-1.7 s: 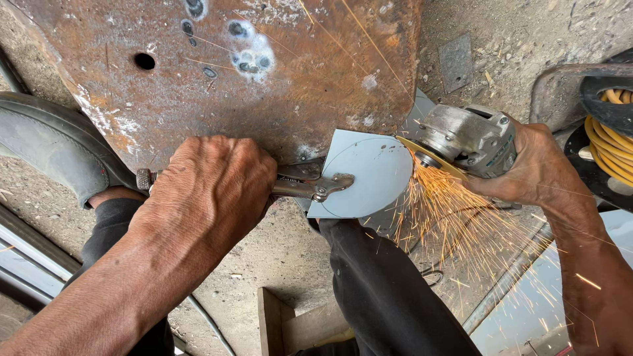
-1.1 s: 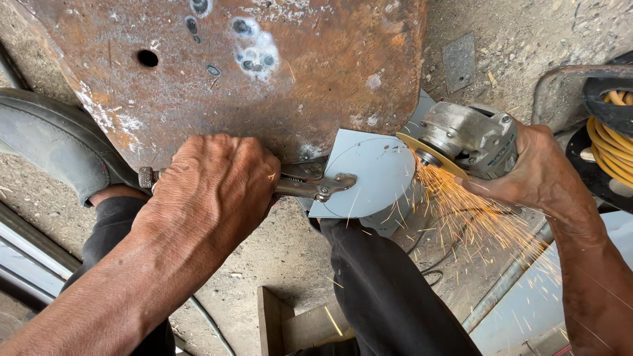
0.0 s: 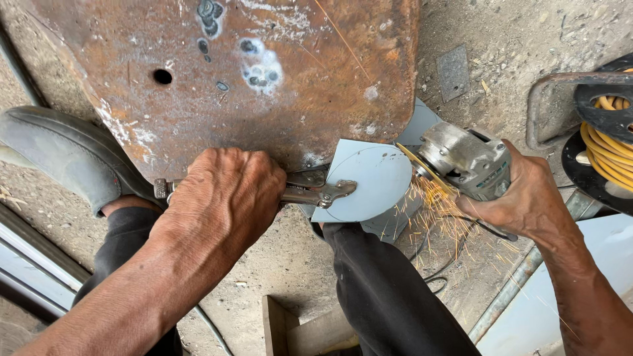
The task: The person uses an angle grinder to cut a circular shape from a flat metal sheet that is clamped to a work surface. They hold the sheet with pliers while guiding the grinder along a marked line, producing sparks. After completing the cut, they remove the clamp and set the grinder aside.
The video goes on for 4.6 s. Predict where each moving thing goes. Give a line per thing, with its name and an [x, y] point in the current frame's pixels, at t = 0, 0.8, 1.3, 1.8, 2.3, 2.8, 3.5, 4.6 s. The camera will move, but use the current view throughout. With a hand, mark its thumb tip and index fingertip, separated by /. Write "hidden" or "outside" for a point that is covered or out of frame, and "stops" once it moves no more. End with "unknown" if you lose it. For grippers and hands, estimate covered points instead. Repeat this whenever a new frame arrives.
angle grinder with yellow disc: [465, 162] [467, 164] [466, 165] [491, 181] [485, 197] [486, 197] [470, 204] [470, 154]
metal locking pliers: [302, 191] [328, 184] [333, 182] [338, 174] [336, 35] outside [315, 61] [349, 85]
partly rounded gray metal sheet: [366, 181] [386, 177] [390, 176] [400, 168] [387, 106] [383, 102] [377, 109] [401, 117]
left hand: [255, 196]/[260, 178] [297, 186]/[291, 178] [301, 183]/[294, 177] [241, 167]/[283, 147] outside outside outside outside
right hand: [461, 200]/[478, 155] [460, 193]/[473, 158] [456, 194]/[470, 157] [475, 203]/[489, 178] [463, 215]/[462, 202] [467, 217]/[467, 195] [442, 225]/[449, 207] [447, 179]/[468, 147]

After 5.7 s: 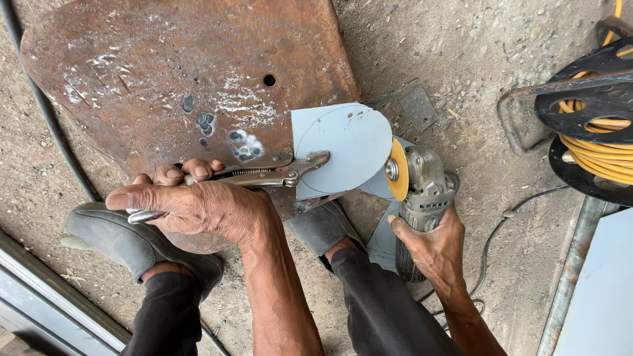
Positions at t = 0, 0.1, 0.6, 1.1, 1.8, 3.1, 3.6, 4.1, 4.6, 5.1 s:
angle grinder with yellow disc: [423, 190] [426, 188] [423, 195] [424, 191] [424, 195] [441, 184] [428, 175] stops
metal locking pliers: [255, 175] [257, 177] [261, 182] [262, 205] [267, 208] [273, 137] [270, 140] stops
partly rounded gray metal sheet: [340, 148] [341, 150] [341, 152] [341, 155] [344, 161] [312, 175] stops
left hand: [108, 196]/[155, 166] [109, 202]/[153, 169] [118, 219]/[154, 178] [172, 247]/[194, 230] [159, 247]/[184, 223] [195, 20]/[162, 21] [193, 32]/[149, 19] [188, 28]/[149, 17] [187, 27]/[166, 28] [186, 38]/[169, 34]
right hand: [394, 220]/[419, 191] [396, 215]/[421, 189] [390, 225]/[417, 196] [394, 218]/[420, 188] [394, 228]/[419, 198] [425, 220]/[428, 188] [415, 217]/[419, 182] stops

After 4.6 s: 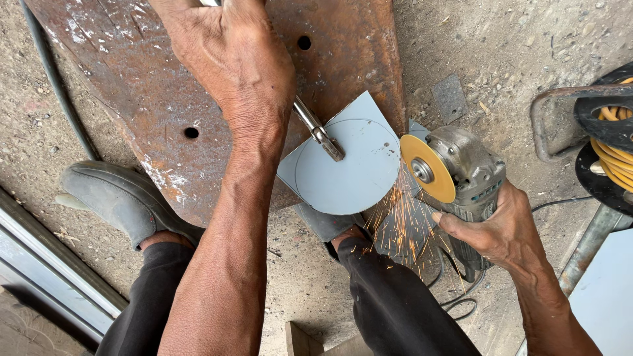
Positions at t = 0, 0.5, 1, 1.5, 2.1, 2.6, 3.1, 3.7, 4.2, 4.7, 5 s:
metal locking pliers: [308, 119] [307, 121] [304, 119] [303, 118] [309, 124] [319, 131] [329, 137] [333, 139] [337, 140] [344, 144] [347, 144]
partly rounded gray metal sheet: [345, 162] [345, 163] [342, 164] [340, 165] [344, 169] [351, 173] [357, 175] [360, 177] [362, 179] stops
left hand: outside outside outside outside outside [259, 2]/[244, 14] [278, 22]/[264, 23] [288, 23]/[273, 30] [292, 28]/[275, 36] [309, 31]/[300, 39] [313, 33]/[305, 45]
right hand: [441, 222]/[453, 183] [442, 221]/[455, 181] [440, 219]/[452, 178] [438, 219]/[450, 182] [440, 220]/[454, 181] [443, 221]/[456, 184] [445, 221]/[458, 186] [446, 223]/[459, 189] stops

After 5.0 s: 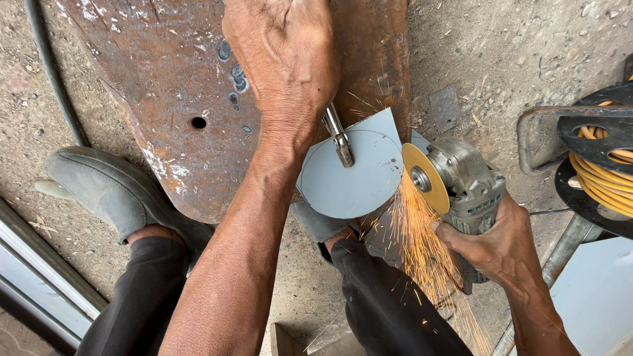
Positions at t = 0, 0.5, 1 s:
left hand: outside outside/[305, 9] outside/[307, 5]

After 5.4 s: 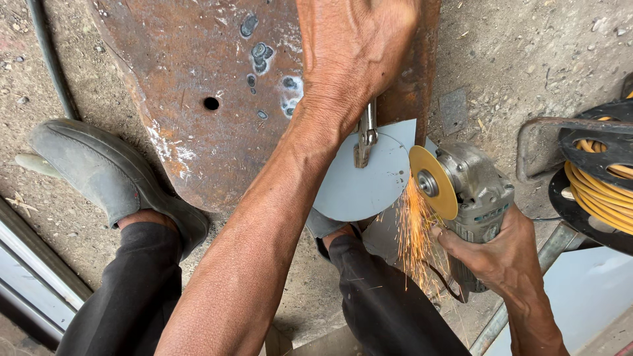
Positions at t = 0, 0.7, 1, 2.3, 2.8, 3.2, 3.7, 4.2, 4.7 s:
metal locking pliers: [368, 125] [372, 130] [373, 133] [376, 136] [377, 140] [377, 140] hidden hidden hidden
left hand: outside/[385, 8] outside/[398, 3] outside outside [421, 6]/[416, 18] [420, 10]/[417, 15] unknown

